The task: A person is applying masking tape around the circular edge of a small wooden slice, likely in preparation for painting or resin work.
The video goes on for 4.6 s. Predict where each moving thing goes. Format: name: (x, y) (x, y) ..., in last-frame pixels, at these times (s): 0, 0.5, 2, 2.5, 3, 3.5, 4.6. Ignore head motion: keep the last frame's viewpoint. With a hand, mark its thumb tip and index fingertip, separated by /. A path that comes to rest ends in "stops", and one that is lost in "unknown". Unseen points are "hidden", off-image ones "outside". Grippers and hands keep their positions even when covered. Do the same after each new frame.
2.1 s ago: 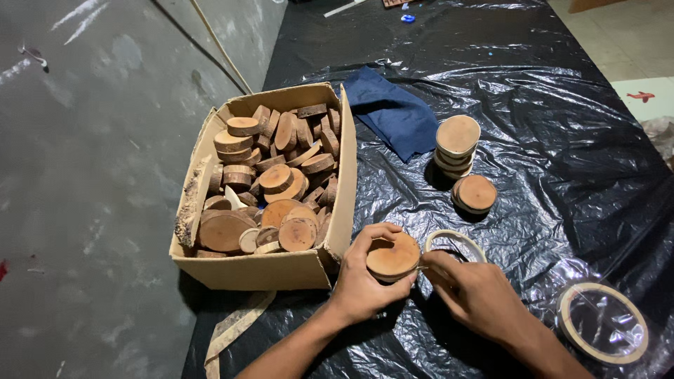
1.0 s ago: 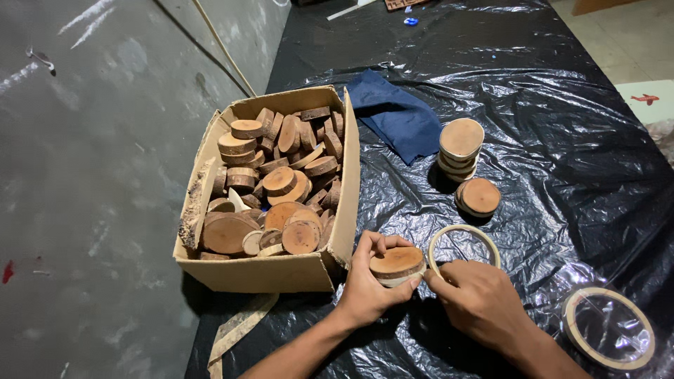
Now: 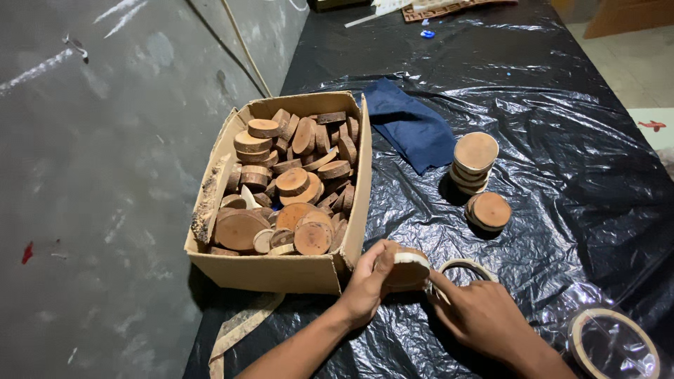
oval wooden slice with taped edge: (405, 270) (407, 285) (436, 288) (428, 297) (422, 294) (419, 301) (426, 271)
left hand: (390, 253)/(403, 255) (378, 259)/(409, 267) (425, 308)/(430, 250) (413, 271)/(421, 280) (411, 272)/(411, 279) (422, 276)/(415, 287) (406, 264)/(413, 268)
right hand: (432, 304)/(427, 275) (431, 297)/(429, 258) (459, 265)/(435, 262) (435, 284)/(425, 281) (435, 282)/(425, 284) (434, 292)/(421, 276) (440, 277)/(436, 256)

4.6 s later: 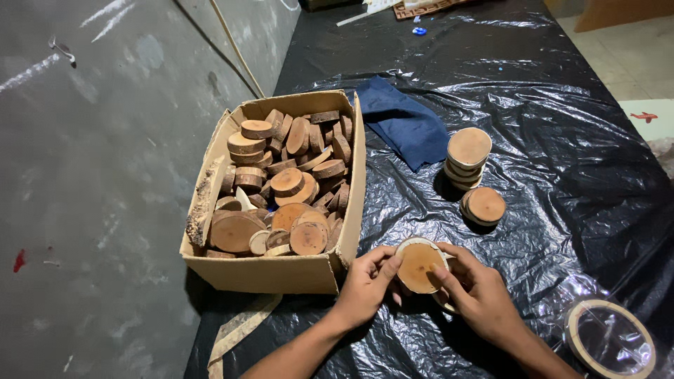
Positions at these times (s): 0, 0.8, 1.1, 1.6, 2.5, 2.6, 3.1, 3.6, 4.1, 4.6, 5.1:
oval wooden slice with taped edge: (421, 266) (423, 260) (421, 263) (426, 262) (423, 271) (421, 271) (428, 283) (495, 217) (489, 199) stops
left hand: (401, 260)/(408, 264) (404, 267)/(419, 261) (405, 265)/(408, 276) (424, 303)/(416, 263) (427, 299)/(414, 243) (426, 298)/(417, 248) (426, 306)/(414, 243) (434, 307)/(417, 237) (435, 306)/(421, 242) (424, 312)/(419, 263) (385, 298)/(395, 269)
right hand: (435, 272)/(431, 251) (431, 280)/(437, 243) (428, 286)/(433, 239) (428, 286)/(437, 244) (444, 265)/(438, 269) (441, 267)/(433, 266) (445, 274)/(431, 278) (472, 237)/(504, 202) (480, 215)/(493, 184) (432, 304)/(451, 301) (436, 303)/(454, 292)

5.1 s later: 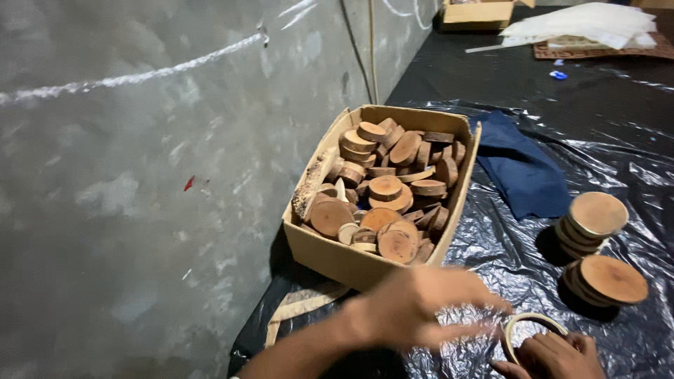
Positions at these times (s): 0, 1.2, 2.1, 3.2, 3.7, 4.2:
thin masking tape roll: (537, 342) (566, 341) (575, 335) (572, 345) (571, 345) (565, 361)
orange-brown wooden slice: (380, 222) (513, 309) (498, 306) (500, 316) (495, 316) (499, 326)
left hand: (490, 335)/(508, 311) (501, 304)/(497, 278) (492, 312)/(511, 286) (494, 319)/(528, 321) (473, 322)/(523, 317) (474, 311)/(519, 309)
right hand: (499, 364)/(524, 362) (544, 347)/(555, 331) (563, 343)/(577, 325) (554, 345)/(563, 330) (554, 351)/(557, 327) (547, 369)/(543, 331)

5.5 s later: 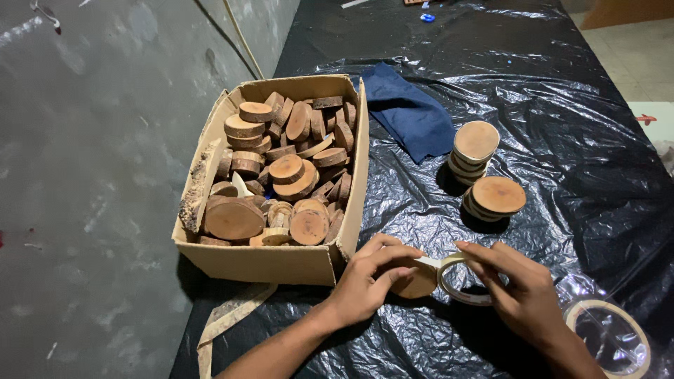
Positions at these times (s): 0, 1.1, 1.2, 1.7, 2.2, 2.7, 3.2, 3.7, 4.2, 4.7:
thin masking tape roll: (468, 279) (460, 281) (463, 278) (468, 284) (465, 293) (464, 287) (456, 286) (464, 279) (458, 289) (455, 278)
left hand: (407, 268)/(421, 254) (409, 277)/(413, 260) (406, 276)/(418, 250) (401, 276)/(431, 262) (410, 269)/(426, 256) (416, 269)/(419, 232) (397, 278)/(412, 256) (411, 269)/(417, 250) (408, 263)/(404, 240) (414, 275)/(417, 258)
right hand: (473, 267)/(460, 246) (445, 297)/(428, 268) (449, 292)/(438, 259) (465, 278)/(451, 261) (457, 286)/(439, 273) (449, 293)/(433, 272) (443, 297)/(426, 265) (467, 281)/(452, 252) (458, 294)/(436, 265) (453, 287)/(426, 271)

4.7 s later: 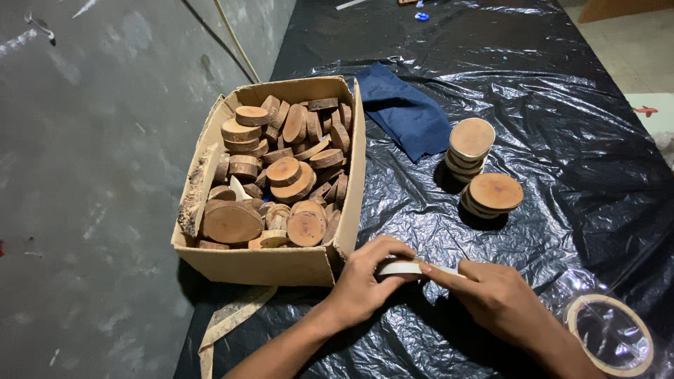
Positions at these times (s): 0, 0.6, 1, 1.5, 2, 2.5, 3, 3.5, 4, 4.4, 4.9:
thin masking tape roll: (454, 276) (459, 273) (457, 286) (454, 283) (455, 278) (462, 279) (457, 286) (456, 283) (460, 275) (460, 288) (456, 293)
left hand: (412, 273)/(414, 256) (407, 273)/(414, 255) (408, 268)/(411, 250) (421, 278)/(416, 247) (413, 277)/(411, 255) (412, 273)/(407, 254) (411, 268)/(402, 246) (405, 273)/(410, 260) (404, 268)/(407, 252) (408, 267)/(404, 249) (406, 278)/(413, 258)
right hand: (452, 285)/(424, 269) (462, 282)/(444, 254) (450, 300)/(435, 264) (444, 295)/(430, 264) (440, 288)/(431, 258) (459, 287)/(443, 257) (453, 296)/(430, 266) (448, 293)/(425, 272) (452, 287)/(442, 253) (452, 298)/(435, 267) (439, 308)/(427, 276)

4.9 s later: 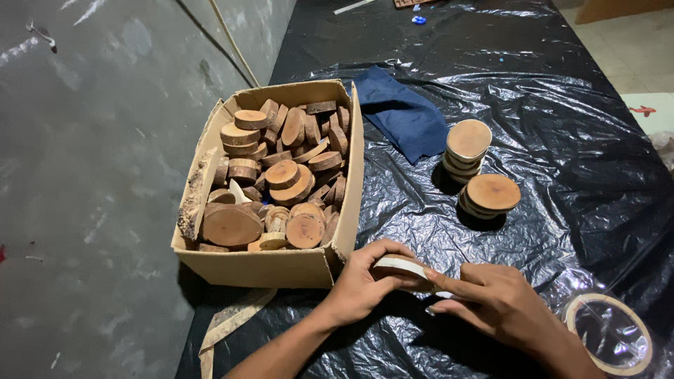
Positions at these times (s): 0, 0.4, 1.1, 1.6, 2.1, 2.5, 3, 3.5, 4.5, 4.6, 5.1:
thin masking tape roll: (455, 293) (452, 291) (462, 289) (460, 292) (452, 294) (455, 291) (456, 291) (454, 286) (454, 281) (452, 279) (449, 286)
left hand: (405, 279)/(412, 258) (400, 274)/(416, 263) (408, 268)/(411, 252) (410, 269)/(405, 249) (402, 277)/(420, 258) (397, 276)/(420, 262) (395, 281)/(416, 262) (400, 273)/(413, 259) (430, 296)/(424, 251) (426, 295)/(418, 240) (419, 284)/(407, 231)
right hand: (438, 309)/(426, 277) (432, 306)/(423, 273) (454, 291)/(440, 263) (442, 306)/(433, 267) (433, 311)/(425, 275) (440, 305)/(429, 275) (438, 313)/(432, 279) (443, 296)/(427, 264) (437, 290)/(422, 264) (433, 288)/(420, 265) (425, 301)/(430, 276)

